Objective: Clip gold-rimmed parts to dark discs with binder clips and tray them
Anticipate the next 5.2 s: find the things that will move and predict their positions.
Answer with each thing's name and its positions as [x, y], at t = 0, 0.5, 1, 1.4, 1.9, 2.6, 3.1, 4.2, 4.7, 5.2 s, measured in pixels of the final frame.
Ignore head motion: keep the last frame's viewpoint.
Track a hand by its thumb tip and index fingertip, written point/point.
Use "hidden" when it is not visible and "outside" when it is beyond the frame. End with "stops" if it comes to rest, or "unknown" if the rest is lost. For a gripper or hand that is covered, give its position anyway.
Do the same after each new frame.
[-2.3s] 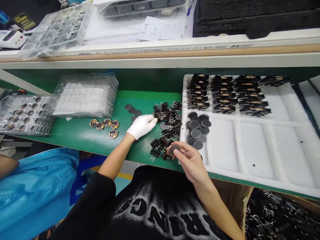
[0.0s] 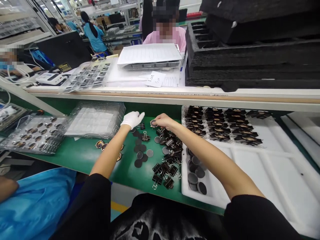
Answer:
gold-rimmed part with dark disc: [154, 123] [150, 125] [149, 125] [148, 125] [148, 125] [146, 119] [131, 131] [134, 121] [137, 121] [166, 132]
black binder clip: [142, 126] [143, 127] [143, 127] [143, 126] [143, 126] [142, 122] [126, 134] [131, 123] [133, 125] [158, 134]
black binder clip: [146, 138] [146, 138] [146, 138] [146, 138] [146, 138] [146, 138] [146, 138] hidden [144, 126] [166, 140]
left hand: [145, 114]/[140, 118] [140, 112]/[136, 114] [141, 116]/[138, 111] [141, 115]/[138, 110] [143, 113]/[140, 110] [142, 115]/[141, 125] [121, 128]/[125, 140] [127, 119]/[130, 130] [121, 121]/[137, 124] [144, 127]/[154, 132]
right hand: [150, 121]/[152, 121] [146, 125]/[148, 124] [147, 125]/[149, 123] [146, 126]/[147, 124] [145, 126]/[146, 124] [144, 121]/[144, 119] [141, 134]/[143, 131] [143, 124]/[149, 124] [141, 131]/[143, 125] [169, 137]/[162, 144]

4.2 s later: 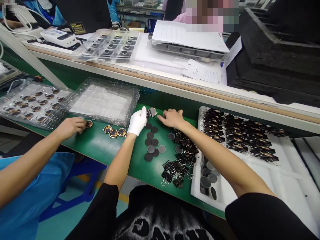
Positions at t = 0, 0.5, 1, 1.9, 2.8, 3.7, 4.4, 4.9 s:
gold-rimmed part with dark disc: [153, 111] [157, 112] [194, 131] [253, 169] [228, 161] [229, 157] [234, 160] [269, 195]
black binder clip: [149, 113] [152, 115] [185, 131] [237, 162] [234, 160] [238, 159] [225, 153] [261, 192]
black binder clip: hidden [165, 119] [191, 140] hidden [217, 157] [213, 155] [233, 162] [261, 192]
left hand: [145, 107]/[146, 121] [140, 109]/[155, 115] [172, 122]/[179, 129] [229, 155]/[221, 149] [236, 164]/[220, 155] [237, 155]/[224, 154] [231, 137]/[213, 147] [274, 174]/[261, 182]
right hand: [158, 116]/[163, 118] [162, 124]/[163, 118] [200, 138]/[185, 143] unknown

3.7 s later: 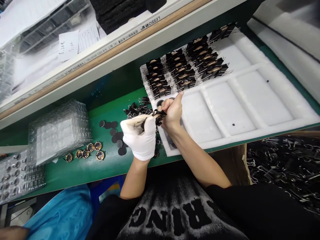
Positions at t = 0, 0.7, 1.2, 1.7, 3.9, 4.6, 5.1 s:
gold-rimmed part with dark disc: [158, 115] [153, 119] [191, 131] [237, 35] hidden hidden hidden
black binder clip: [154, 116] [145, 118] [183, 133] [228, 32] hidden hidden hidden
black binder clip: [162, 116] [161, 119] [198, 129] [245, 41] hidden hidden hidden
gold-rimmed round part: [100, 156] [100, 156] [100, 156] [100, 156] [102, 159] [109, 153] [161, 150]
left hand: [148, 115]/[142, 120] [131, 102]/[137, 119] [190, 106]/[189, 119] [134, 122]/[144, 126] [108, 157]/[97, 157] [107, 151]/[107, 146] [160, 149]/[158, 141]
right hand: [183, 86]/[167, 108] [167, 112]/[156, 102] [198, 126]/[192, 123] [240, 39]/[245, 35] [179, 170]/[173, 171] [190, 165]/[191, 165] [165, 144]/[157, 141]

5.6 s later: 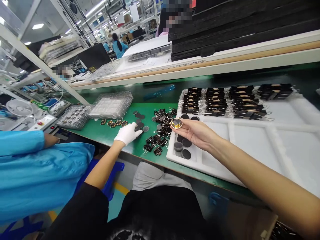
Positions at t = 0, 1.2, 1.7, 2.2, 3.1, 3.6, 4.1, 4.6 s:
gold-rimmed round part: [177, 123] [169, 112] [157, 104] [159, 112] [164, 102] [171, 97] [170, 99] [160, 107]
dark round disc: hidden [172, 117] [164, 109] [164, 117] [174, 108] [185, 103] [183, 105] [167, 113]
black binder clip: hidden hidden hidden [159, 114] [168, 111] [184, 110] [182, 112] [169, 117]
left hand: [141, 131]/[136, 127] [154, 104]/[148, 112] [153, 100]/[147, 106] [160, 120]/[151, 113] [164, 114]/[156, 118] [158, 103]/[155, 109] [160, 113]/[154, 116] [159, 108]/[155, 111]
right hand: [179, 120]/[176, 119] [171, 114]/[168, 117] [163, 108]/[165, 110] [162, 118]/[161, 115] [171, 107]/[173, 108] [183, 101]/[184, 103] [182, 102]/[183, 105] [166, 112]/[167, 110]

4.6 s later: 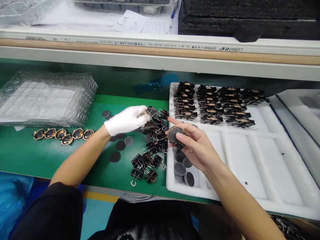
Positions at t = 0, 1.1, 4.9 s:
black binder clip: [152, 113] [166, 122] hidden
left hand: [151, 117]/[144, 120] [165, 130]/[149, 132] unknown
right hand: [175, 135]/[173, 128] [180, 131]/[178, 123] [193, 148]/[192, 142]

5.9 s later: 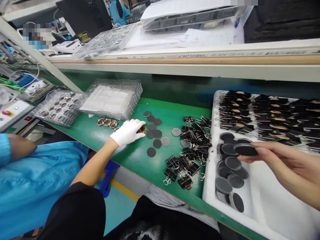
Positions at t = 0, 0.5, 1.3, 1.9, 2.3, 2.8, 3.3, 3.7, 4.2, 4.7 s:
gold-rimmed round part: [142, 129] [148, 123] [252, 181] [263, 183] [271, 184] [235, 157] [227, 146] [238, 147] [253, 147] [245, 155]
dark round disc: [246, 151] [230, 142] [240, 131] [281, 125] [301, 124] [246, 148] [221, 155] [231, 146] [245, 147] [235, 156]
left hand: [144, 135]/[144, 125] [150, 123]/[150, 123] [228, 155]/[227, 150] [241, 187]/[245, 183] [251, 177]/[246, 176] [220, 149]/[213, 151] [209, 146]/[213, 146] [223, 145]/[223, 142] [195, 119]/[184, 120] [193, 130]/[192, 130]
right hand: [254, 151]/[247, 148] [240, 145]/[232, 137] [241, 136]/[244, 129] [287, 133]/[285, 125] [312, 133]/[307, 124] [247, 155]/[249, 146] [224, 156]/[222, 142] [234, 146]/[230, 144] [250, 146]/[240, 144] [239, 155]/[229, 151]

